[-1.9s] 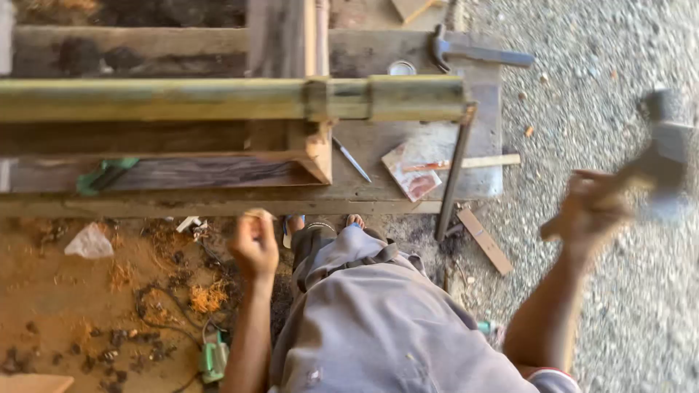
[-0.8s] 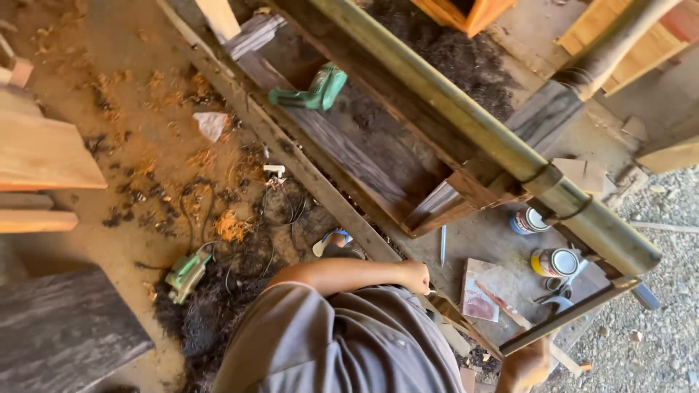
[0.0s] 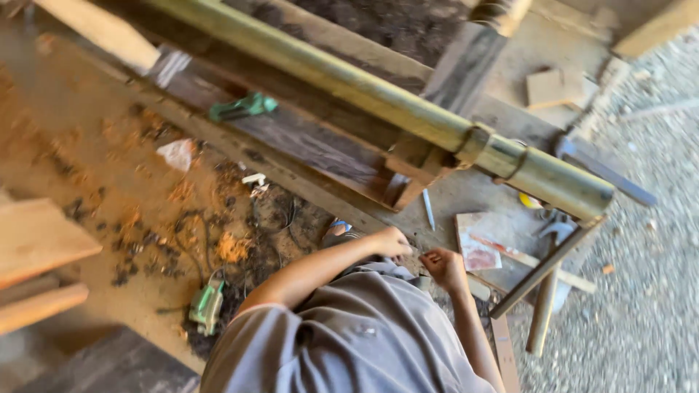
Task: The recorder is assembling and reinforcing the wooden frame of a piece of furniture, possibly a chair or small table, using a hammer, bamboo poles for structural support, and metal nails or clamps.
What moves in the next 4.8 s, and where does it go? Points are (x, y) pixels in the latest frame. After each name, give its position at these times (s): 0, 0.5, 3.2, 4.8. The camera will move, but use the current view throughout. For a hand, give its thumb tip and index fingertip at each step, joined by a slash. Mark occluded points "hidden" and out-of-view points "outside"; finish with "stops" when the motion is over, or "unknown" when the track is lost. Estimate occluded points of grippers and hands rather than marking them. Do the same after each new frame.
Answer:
long metal pipe clamp: (371, 96) (371, 96) (523, 177) (517, 150)
small metal nail punch: (416, 252) hidden hidden (489, 234)
left hand: (411, 252)/(407, 254) (359, 217)/(359, 216) unknown
right hand: (421, 260)/(424, 258) (460, 243)/(462, 242) (499, 239)/(513, 219) (487, 200)/(541, 140)

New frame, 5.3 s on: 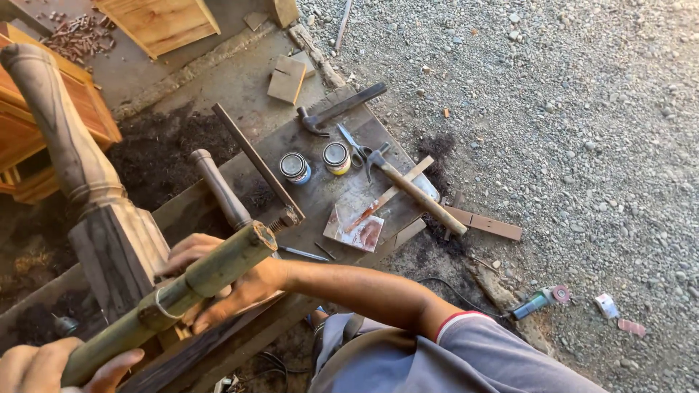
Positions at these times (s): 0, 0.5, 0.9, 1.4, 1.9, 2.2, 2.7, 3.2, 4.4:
long metal pipe clamp: (142, 322) (131, 324) (101, 340) (88, 367) (83, 372) outside (87, 311) (68, 349) (84, 365)
right hand: (205, 333)/(167, 276) (276, 295)/(220, 247) (316, 190)/(283, 176) (272, 231)/(249, 206) (313, 259)/(288, 191) (300, 262)/(270, 220) (260, 264)/(245, 217) (242, 261)/(242, 240) (282, 289)/(265, 251)

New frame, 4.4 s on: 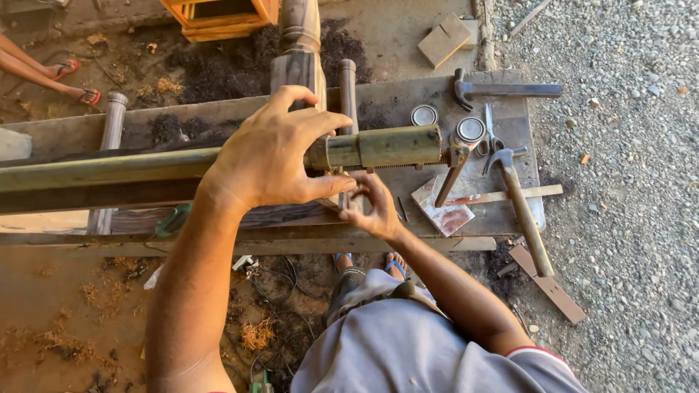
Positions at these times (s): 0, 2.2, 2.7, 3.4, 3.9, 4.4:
long metal pipe clamp: (208, 163) (118, 198) (88, 205) (46, 215) (62, 238) (84, 277)
left hand: (348, 188)/(345, 121) (93, 220)/(54, 197) outside (0, 230)/outside (22, 261)/outside (68, 307)/(49, 293)

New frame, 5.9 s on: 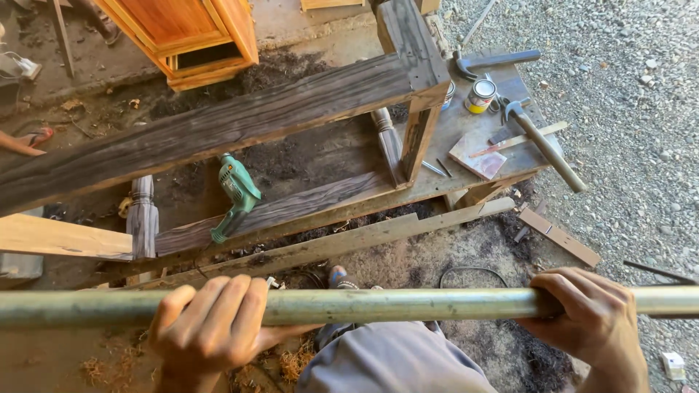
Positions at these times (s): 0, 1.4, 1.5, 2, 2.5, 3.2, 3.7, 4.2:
long metal pipe clamp: (371, 305) (610, 24) (593, 28) (486, 87) (465, 179) (397, 144) (345, 108) (345, 108)
green electric drill: (236, 194) (236, 194) (236, 194) (236, 194) (236, 194) (236, 194) (234, 224) (274, 217)
left hand: (315, 308)/(252, 289) (526, 133)/(527, 101) (490, 127)/(479, 86) (325, 89)/(286, 65) (265, 131)/(234, 107) (132, 212)/(125, 197) (237, 183)/(217, 195) (284, 189)/(262, 186)
right hand: (517, 297)/(535, 283) (551, 202)/(554, 194) (543, 201)/(545, 188) (470, 203)/(474, 194) (449, 199)/(453, 194) (437, 206)/(454, 182) (434, 213)/(456, 179) (368, 231)/(383, 202)

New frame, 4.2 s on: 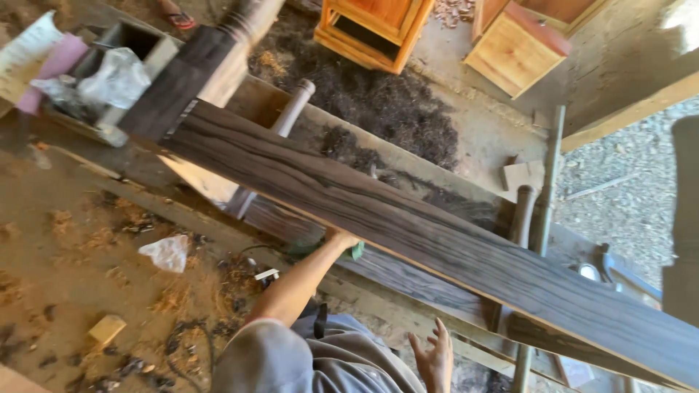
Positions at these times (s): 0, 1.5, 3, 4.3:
dark wooden furniture frame with turned legs: (382, 218) (382, 218) (382, 218) (532, 249)
green electric drill: (339, 245) (189, 181) hidden (198, 182)
left hand: (368, 231)/(350, 208) (212, 191)/(181, 161) (230, 294)/(228, 267) (575, 242)/(621, 229)
right hand: (411, 335)/(443, 320) outside (426, 359)/(421, 357) (458, 326)/(443, 313)

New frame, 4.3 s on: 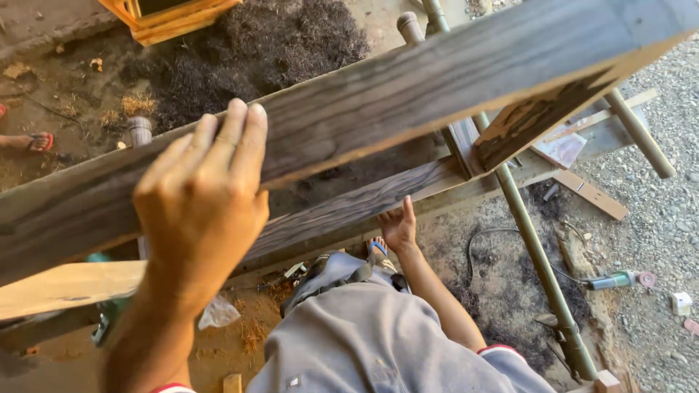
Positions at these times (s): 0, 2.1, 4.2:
dark wooden furniture frame with turned legs: (317, 136) (264, 229) (276, 217)
left hand: (242, 157)/(253, 106) (273, 240)/(283, 220) (101, 361)/(26, 359)
right hand: (408, 199)/(394, 197) (309, 305)/(161, 274) (429, 209)/(409, 133)

